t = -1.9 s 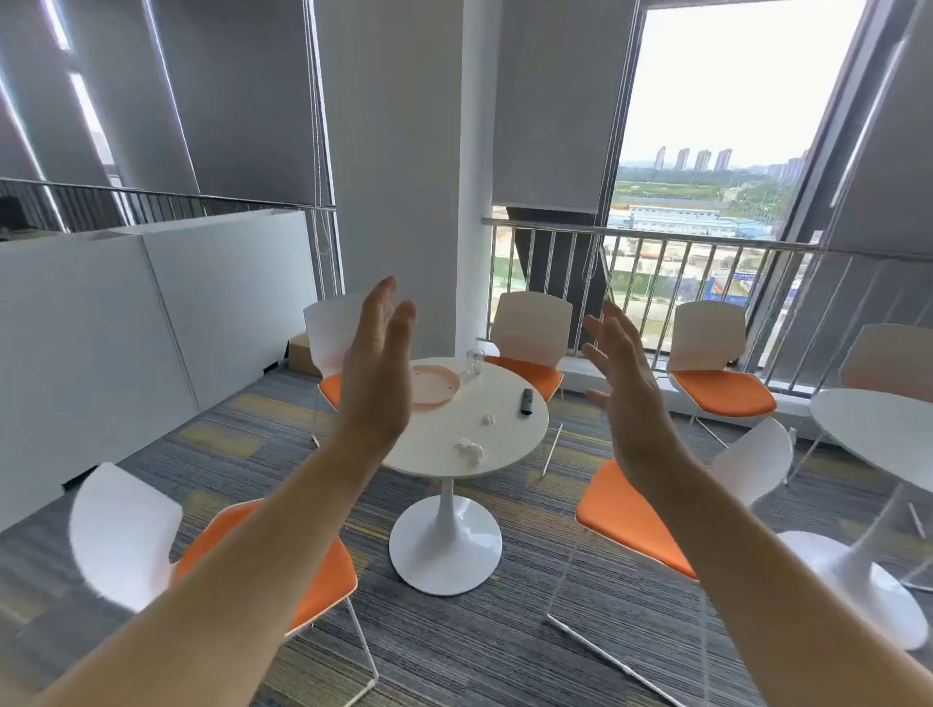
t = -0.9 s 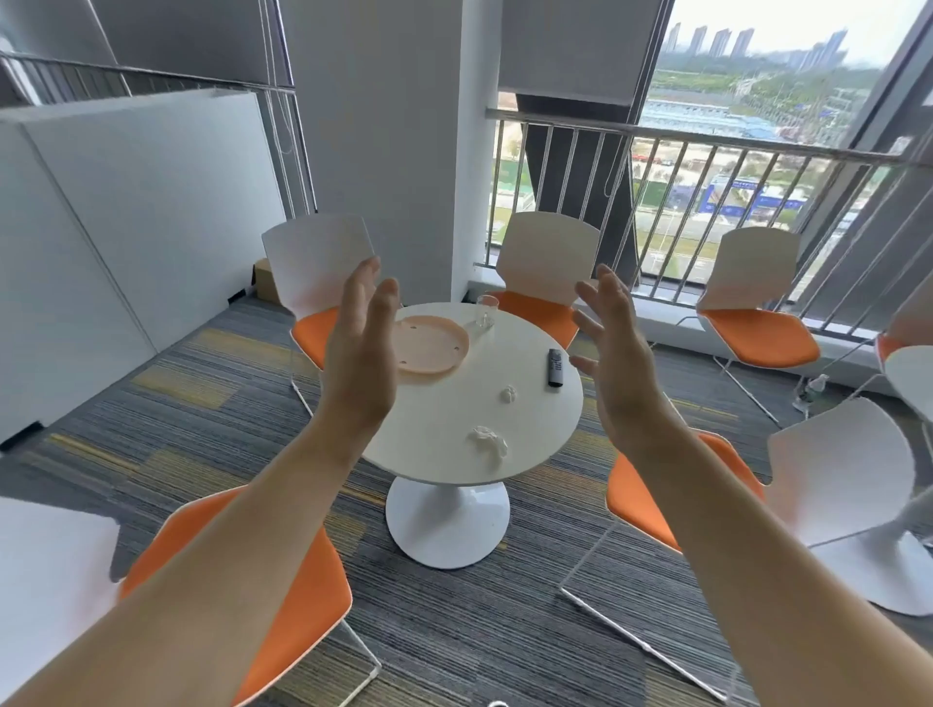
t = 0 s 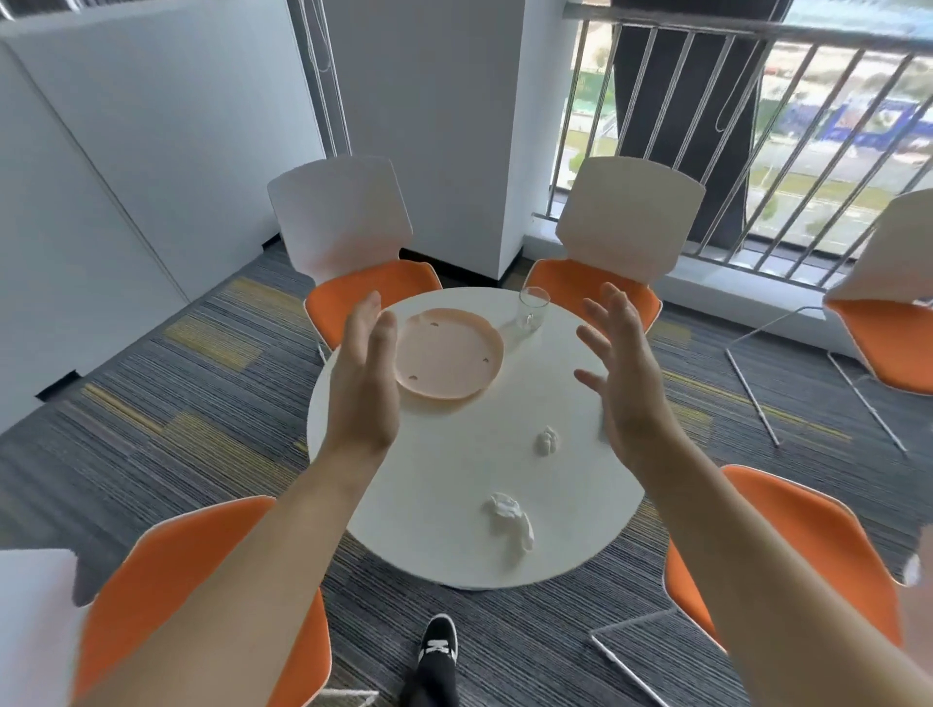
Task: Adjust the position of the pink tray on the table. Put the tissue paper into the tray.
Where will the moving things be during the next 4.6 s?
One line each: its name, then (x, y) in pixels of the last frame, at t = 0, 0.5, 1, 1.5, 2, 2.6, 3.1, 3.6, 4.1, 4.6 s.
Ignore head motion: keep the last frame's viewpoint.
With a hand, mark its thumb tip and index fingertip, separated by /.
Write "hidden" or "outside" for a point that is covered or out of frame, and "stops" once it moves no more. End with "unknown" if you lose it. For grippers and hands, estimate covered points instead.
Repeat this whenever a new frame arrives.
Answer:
pink plastic tray: (448, 354) (448, 354) (448, 354) (446, 356) (472, 386) (486, 395) (486, 392) stops
large crumpled white tissue: (512, 516) (512, 516) (512, 516) (512, 516) (512, 516) (512, 516) (512, 516) (512, 516) (522, 517) (496, 442)
left hand: (386, 307)/(382, 283) (394, 298)/(391, 298) (418, 352)/(410, 349) (412, 376)/(398, 372) (422, 411)/(420, 394) (433, 431)/(434, 411) (435, 427)/(427, 411) (494, 477)/(474, 466) (517, 513)/(522, 500) (490, 427)/(493, 420)
right hand: (614, 296)/(596, 279) (529, 295)/(524, 298) (522, 321)/(517, 328) (520, 342)/(521, 342) (538, 363)/(543, 363) (535, 380)/(547, 385) (542, 378)/(540, 381) (564, 413)/(571, 405) (548, 441)/(545, 435) (534, 439)/(545, 436)

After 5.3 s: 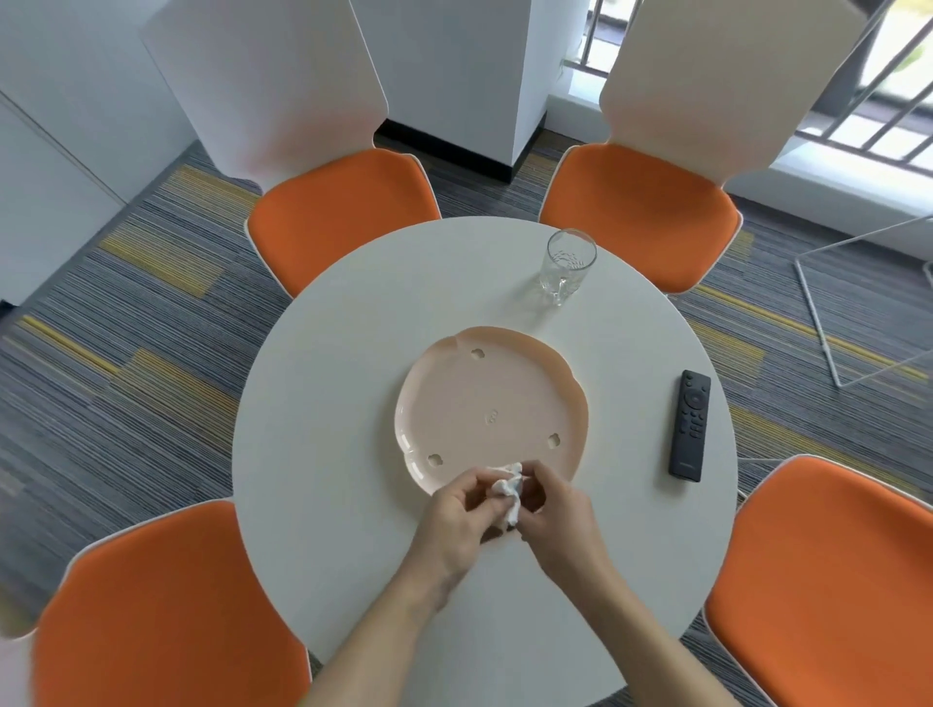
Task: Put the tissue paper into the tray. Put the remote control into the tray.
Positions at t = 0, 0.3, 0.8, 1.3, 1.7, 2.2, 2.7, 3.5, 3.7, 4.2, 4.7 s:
large crumpled white tissue: (506, 493) (482, 446) (474, 413) (506, 410) (554, 412) (498, 405) (463, 401) (473, 410) (473, 413) (468, 415) (474, 422)
black remote control: (690, 424) (690, 424) (690, 424) (694, 425) (683, 421) (583, 406) (523, 401) (515, 411) (516, 414) stops
left hand: (508, 497)/(517, 482) (484, 450)/(482, 422) (471, 409)/(475, 405) (505, 410)/(511, 414) (561, 409)/(564, 417) (508, 408)/(502, 396) (461, 401)/(460, 407) (472, 409)/(468, 408) (471, 413)/(464, 408) (469, 430)/(455, 389) (473, 426)/(469, 404)
right hand: (506, 504)/(503, 488) (510, 468)/(501, 438) (640, 469)/(635, 449) (688, 430)/(708, 418) (672, 449)/(690, 442) (567, 408)/(568, 403) (503, 414)/(513, 400) (498, 424)/(517, 406) (500, 426)/(518, 411) (498, 427)/(521, 417) (502, 430)/(525, 409)

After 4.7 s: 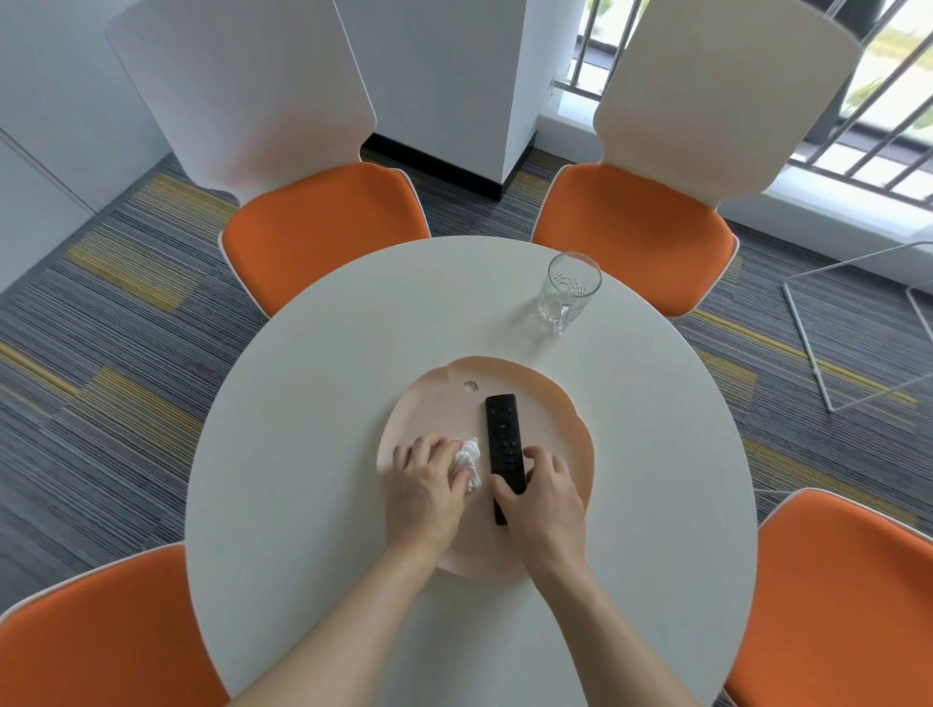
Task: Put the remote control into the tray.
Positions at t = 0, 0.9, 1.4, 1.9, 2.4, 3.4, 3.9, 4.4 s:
left hand: (466, 468)/(461, 442) (466, 470)/(456, 438) (471, 476)/(457, 441) (468, 476)/(446, 438) (436, 486)/(401, 441) (389, 497)/(358, 467) (389, 500)/(394, 484) (393, 526)/(390, 514)
right hand: (499, 473)/(524, 447) (503, 478)/(516, 470) (508, 470)/(540, 451) (515, 458)/(550, 439) (540, 450)/(576, 436) (573, 492)/(600, 481) (576, 501)/(565, 504) (573, 484)/(567, 493)

